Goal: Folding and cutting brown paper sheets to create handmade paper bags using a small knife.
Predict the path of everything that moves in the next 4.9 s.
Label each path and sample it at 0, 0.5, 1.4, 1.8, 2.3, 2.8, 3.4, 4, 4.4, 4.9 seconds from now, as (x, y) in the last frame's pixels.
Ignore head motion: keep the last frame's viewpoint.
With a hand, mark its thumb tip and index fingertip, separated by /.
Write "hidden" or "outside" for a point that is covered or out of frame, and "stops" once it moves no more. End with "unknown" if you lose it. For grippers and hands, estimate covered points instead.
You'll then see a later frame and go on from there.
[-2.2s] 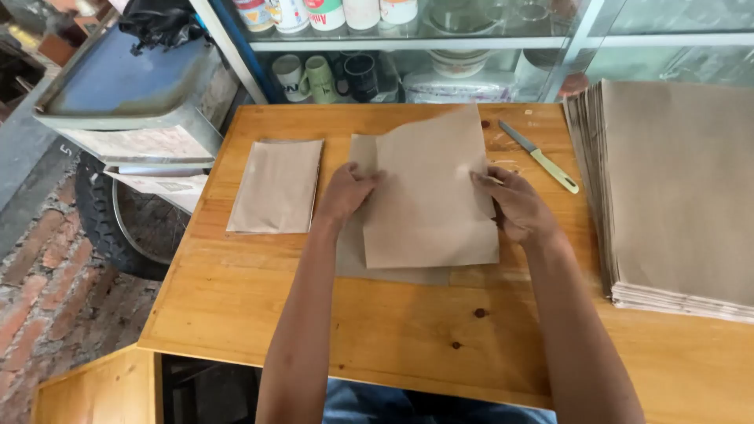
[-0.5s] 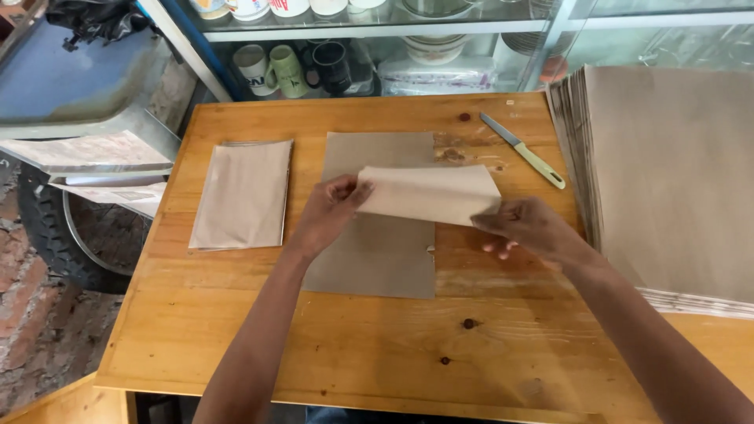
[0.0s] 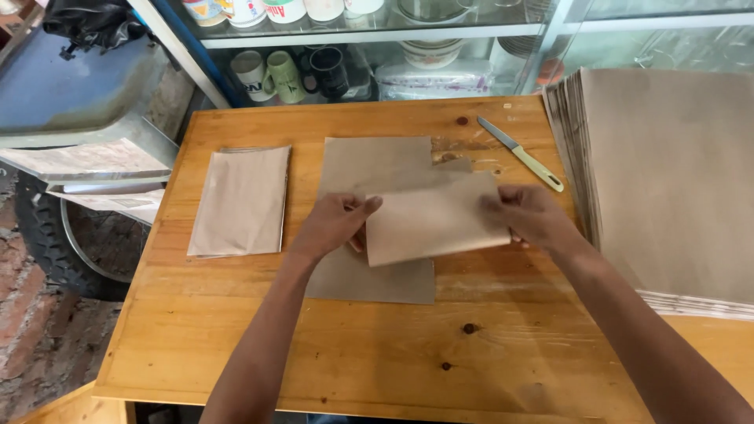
brown paper sheet: (436, 219) (430, 219) (425, 212) (430, 212) (428, 207) (425, 209) (423, 210) (427, 190) (418, 183) (419, 183)
left hand: (380, 201)/(372, 220) (369, 198)/(367, 195) (362, 186)/(358, 191) (369, 184)/(361, 191) (367, 181)/(362, 190) (362, 187)/(360, 189) (361, 187)/(357, 188) (362, 163)/(360, 161) (350, 157)/(347, 155) (354, 156)/(349, 151)
right hand: (488, 203)/(486, 204) (489, 191)/(487, 182) (467, 175)/(476, 175) (473, 171)/(478, 168) (471, 166)/(473, 162) (475, 166)/(472, 161) (475, 166)/(469, 159) (467, 149)/(469, 143) (465, 136)/(469, 134) (467, 134)/(470, 135)

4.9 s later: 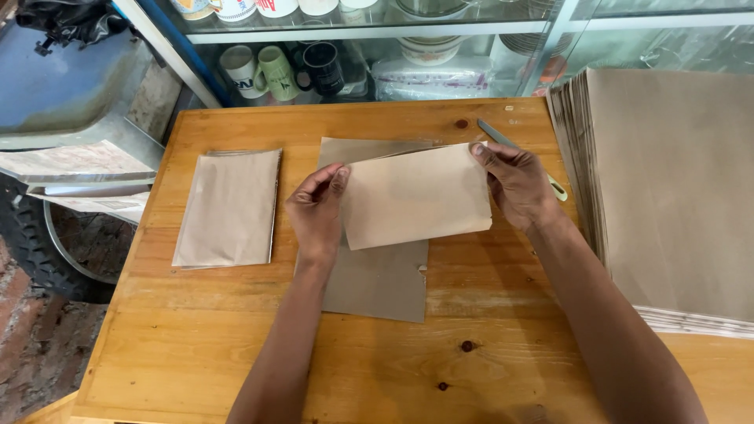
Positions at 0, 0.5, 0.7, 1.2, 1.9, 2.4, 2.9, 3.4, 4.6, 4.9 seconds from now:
brown paper sheet: (416, 197) (416, 197) (414, 198) (410, 210) (411, 211) (409, 212) (407, 212) (407, 212) (415, 216) (409, 219)
left hand: (347, 168)/(343, 162) (346, 167)/(343, 164) (335, 169)/(338, 165) (347, 182)/(346, 175) (353, 186)/(352, 187) (356, 189)/(357, 188) (382, 203)/(373, 201) (400, 198)/(390, 187) (387, 213)/(382, 195) (390, 208)/(375, 193)
right hand: (467, 146)/(471, 147) (464, 145)/(468, 148) (467, 148)/(469, 150) (463, 169)/(464, 167) (452, 166)/(457, 165) (452, 169)/(461, 167) (453, 171)/(452, 170) (447, 172)/(455, 174) (355, 230)/(371, 180) (411, 211)/(426, 169)

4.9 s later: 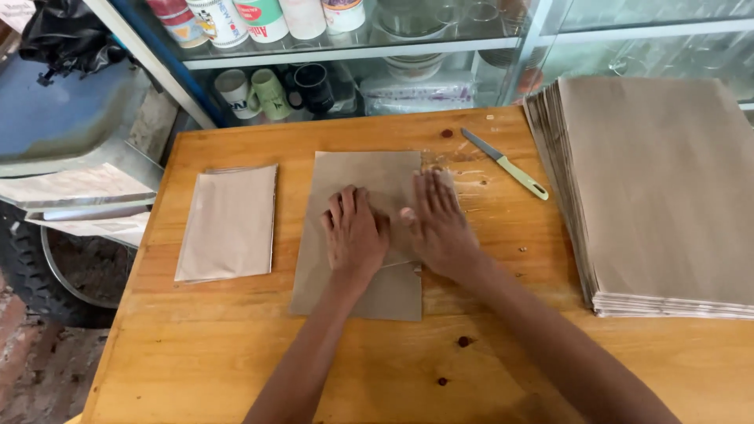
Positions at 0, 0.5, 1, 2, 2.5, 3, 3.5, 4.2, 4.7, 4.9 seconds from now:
brown paper sheet with ragged edge: (316, 236) (316, 236) (334, 234) (250, 215) (252, 223) stops
small knife with pale green handle: (504, 163) (504, 163) (504, 163) (504, 163) (503, 162) (503, 163) (525, 230) (458, 327) stops
left hand: (382, 214)/(367, 201) (342, 228)/(333, 200) (333, 268)/(291, 246) (199, 239)/(167, 227) (405, 258)/(406, 231) (465, 233)/(444, 196) (441, 234)/(443, 198) (445, 183)/(427, 154) (435, 203)/(413, 161) (412, 211)/(386, 174)
right hand: (402, 215)/(414, 175) (409, 216)/(423, 183) (416, 213)/(417, 174) (410, 247)/(416, 209) (493, 170)/(508, 156) (508, 180)/(514, 165) (502, 226)/(511, 243) (454, 317)/(449, 273) stops

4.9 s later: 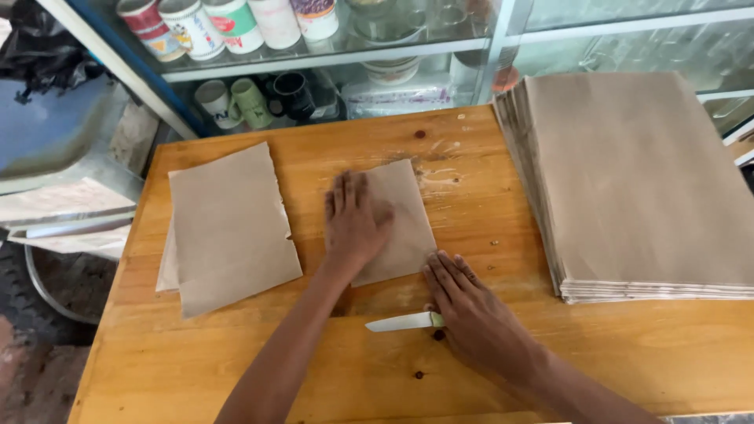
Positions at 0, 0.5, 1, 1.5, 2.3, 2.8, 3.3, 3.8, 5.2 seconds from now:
brown paper sheet: (384, 220) (388, 217) (379, 217) (377, 218) (378, 217) (380, 208) stops
small knife with pale green handle: (431, 319) (431, 319) (479, 294) (491, 304) (483, 301) (465, 287) (466, 278) (470, 285) (462, 291)
left hand: (390, 209)/(363, 174) (417, 221)/(401, 184) (420, 246)/(401, 209) (430, 255)/(413, 209) (427, 252)/(411, 206) (426, 236)/(418, 197) (428, 233)/(417, 192) (420, 228)/(415, 192) (419, 225)/(413, 192)
right hand: (436, 309)/(424, 269) (438, 320)/(421, 274) (498, 318)/(482, 280) (504, 326)/(491, 290) (499, 319)/(486, 287) (472, 305)/(464, 275) (473, 300)/(459, 270) (482, 306)/(468, 280) (473, 312)/(458, 286)

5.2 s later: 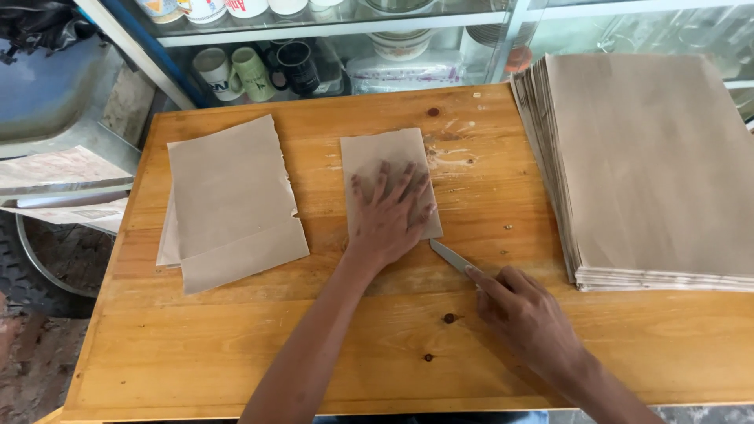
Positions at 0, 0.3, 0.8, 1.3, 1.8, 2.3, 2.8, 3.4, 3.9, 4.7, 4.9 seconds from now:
small knife with pale green handle: (476, 276) (475, 275) (477, 264) (462, 247) (481, 249) (476, 244) (468, 239) (472, 240) (480, 237) (489, 243) (500, 262)
left hand: (431, 207)/(426, 172) (431, 208)/(426, 173) (430, 206)/(424, 171) (424, 210)/(417, 175) (431, 214)/(415, 179) (437, 218)/(421, 180) (433, 219)/(431, 181) (435, 221)/(433, 183) (438, 232)/(424, 183) (430, 238)/(429, 193) (428, 253)/(434, 193)
right hand: (483, 297)/(470, 270) (483, 299)/(470, 271) (483, 283)/(471, 255) (468, 261)/(452, 239) (488, 264)/(469, 244) (480, 260)/(464, 241) (469, 253)/(458, 234) (477, 252)/(465, 235) (478, 251)/(473, 235) (496, 257)/(483, 241) (510, 275)/(496, 259)

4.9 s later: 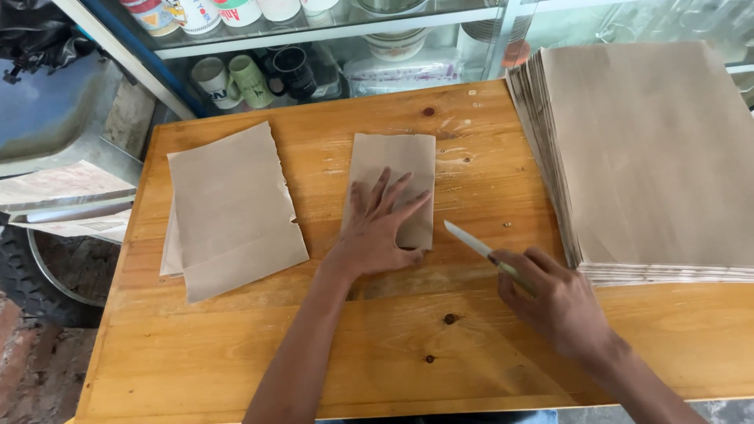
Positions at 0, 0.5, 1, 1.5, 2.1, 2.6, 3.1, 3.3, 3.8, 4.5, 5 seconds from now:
small knife with pale green handle: (497, 260) (485, 275) (493, 271) (484, 273) (478, 273) (460, 244) (468, 235) (461, 229) (473, 232) (478, 224) (478, 209)
left hand: (426, 254)/(429, 193) (423, 237)/(427, 196) (424, 263)/(429, 190) (425, 252)/(430, 190) (425, 241)/(429, 193) (422, 214)/(419, 191) (425, 217)/(418, 185) (425, 216)/(419, 186) stops
right hand: (507, 273)/(493, 258) (492, 290)/(479, 271) (498, 287)/(489, 269) (491, 285)/(479, 268) (486, 287)/(473, 269) (459, 256)/(454, 243) (480, 249)/(460, 232) (469, 244)/(454, 228) (479, 243)/(463, 226) (478, 233)/(468, 218) (482, 222)/(475, 208)

